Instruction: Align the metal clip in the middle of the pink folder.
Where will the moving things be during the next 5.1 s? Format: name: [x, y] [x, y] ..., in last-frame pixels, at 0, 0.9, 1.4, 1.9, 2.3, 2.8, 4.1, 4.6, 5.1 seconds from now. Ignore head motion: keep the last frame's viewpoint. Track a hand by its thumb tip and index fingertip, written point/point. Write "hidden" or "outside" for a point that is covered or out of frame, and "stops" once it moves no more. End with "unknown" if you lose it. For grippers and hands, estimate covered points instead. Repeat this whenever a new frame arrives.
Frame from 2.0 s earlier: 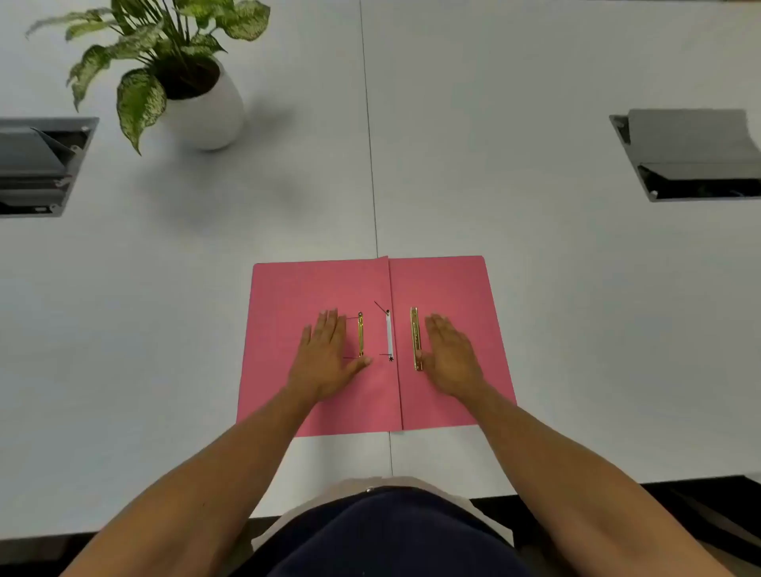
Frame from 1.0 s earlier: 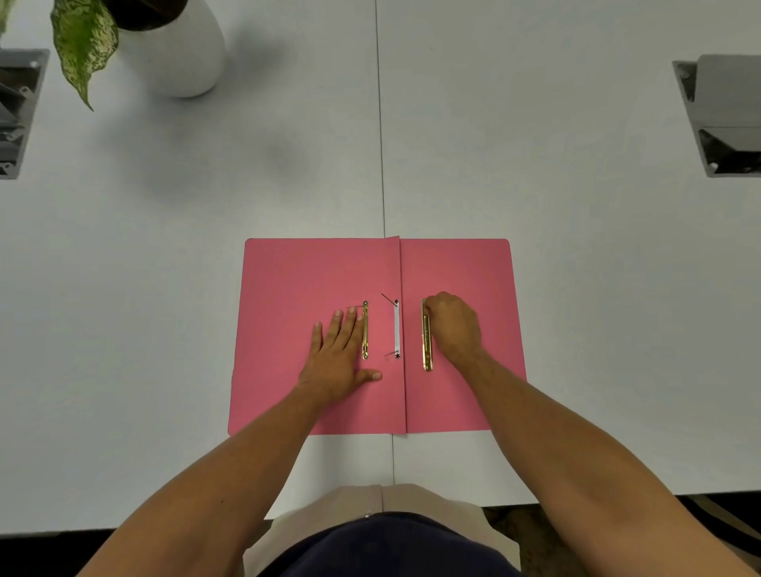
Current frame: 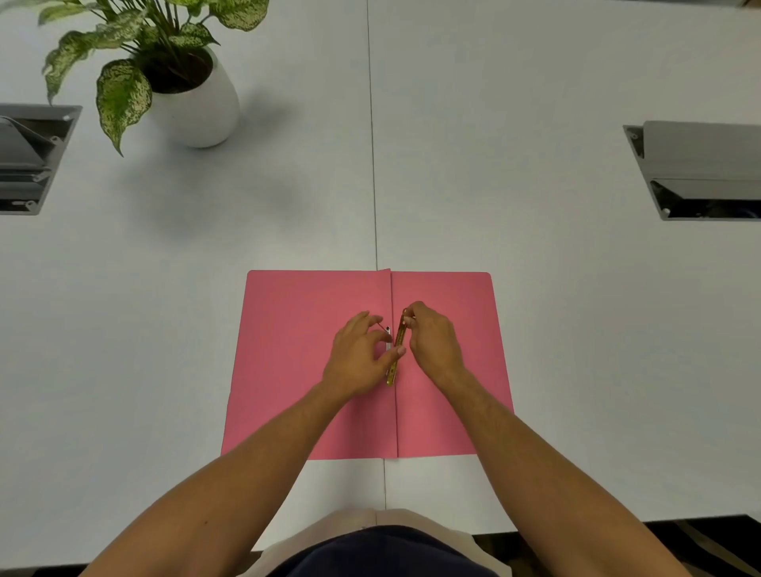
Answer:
gold metal clip bar: [397, 349] [389, 356] [386, 356] [387, 353] [387, 359] [382, 356] [385, 354] stops
left hand: [400, 347]/[391, 339] [366, 370]/[376, 364] [377, 382]/[386, 379] [380, 382]/[389, 377] [385, 372]/[388, 374] stops
right hand: [418, 324]/[408, 321] [386, 339]/[389, 338] [383, 342]/[387, 338] [385, 341]/[388, 338] [381, 346]/[383, 341] [393, 328]/[377, 329] [388, 331]/[380, 332] [390, 351]/[390, 338] [397, 353]/[393, 340]

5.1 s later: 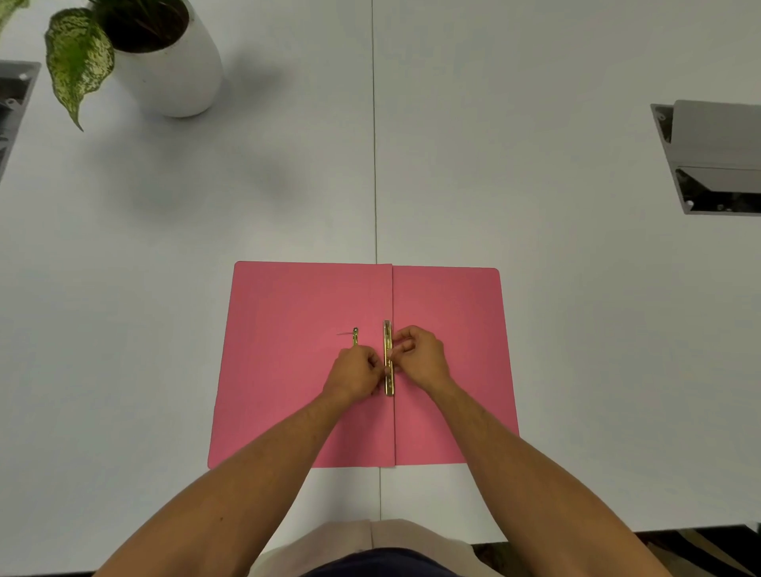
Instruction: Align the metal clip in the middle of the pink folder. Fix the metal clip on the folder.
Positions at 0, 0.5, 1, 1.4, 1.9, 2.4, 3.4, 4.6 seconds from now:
left hand: [381, 370]/[380, 376] [384, 370]/[382, 360] [385, 371]/[383, 347] [382, 370]/[389, 346] [378, 368]/[386, 356] [378, 369]/[386, 358] [376, 367]/[389, 357] [382, 369]/[388, 344]
right hand: [396, 357]/[392, 343] [393, 355]/[392, 345] [393, 331]/[389, 331] [389, 329]/[386, 328] [386, 327]/[383, 323] [390, 327]/[388, 322] [396, 341]/[388, 323] [391, 397]/[386, 397]

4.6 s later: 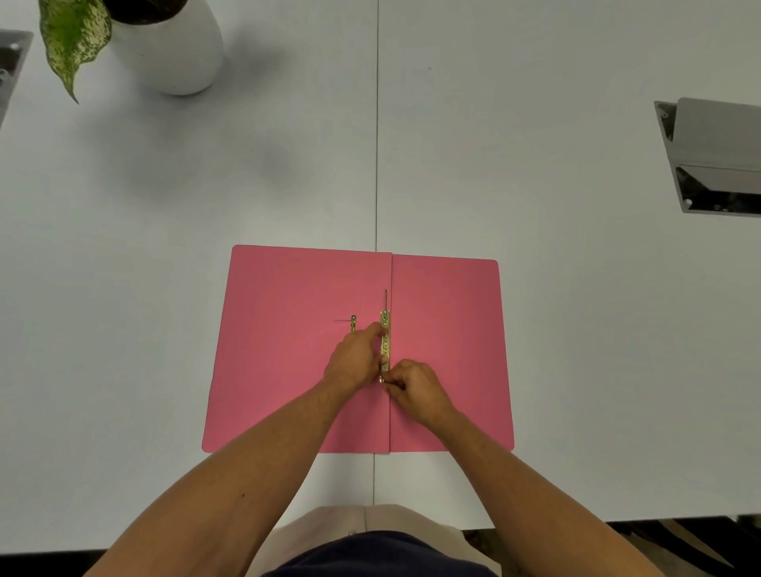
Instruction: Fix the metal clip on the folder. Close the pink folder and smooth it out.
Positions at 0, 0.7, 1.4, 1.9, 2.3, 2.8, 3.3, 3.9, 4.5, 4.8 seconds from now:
gold metal clip bar: [385, 347] [382, 350] [386, 359] [393, 371] [393, 371] [393, 371] [393, 371] hidden hidden hidden
pink folder: [364, 350] [364, 350] [364, 350] [364, 350] [364, 350] [387, 334] [365, 312] [411, 309] [401, 331] [391, 324]
left hand: [379, 357]/[386, 333] [380, 358]/[385, 334] [385, 360]/[386, 330] [302, 352]/[263, 332] [280, 344]/[217, 331] [267, 302]/[244, 302] [297, 236]/[288, 244] [376, 326]/[360, 319] [348, 344]/[346, 337] [333, 339]/[337, 328]
right hand: [388, 384]/[383, 385] [391, 386]/[390, 382] [393, 391]/[388, 383] [391, 388]/[384, 373] [393, 380]/[392, 358] [417, 365]/[408, 348] [376, 346]/[364, 324] [510, 280]/[451, 282] [440, 337]/[458, 321] [442, 338]/[461, 321]

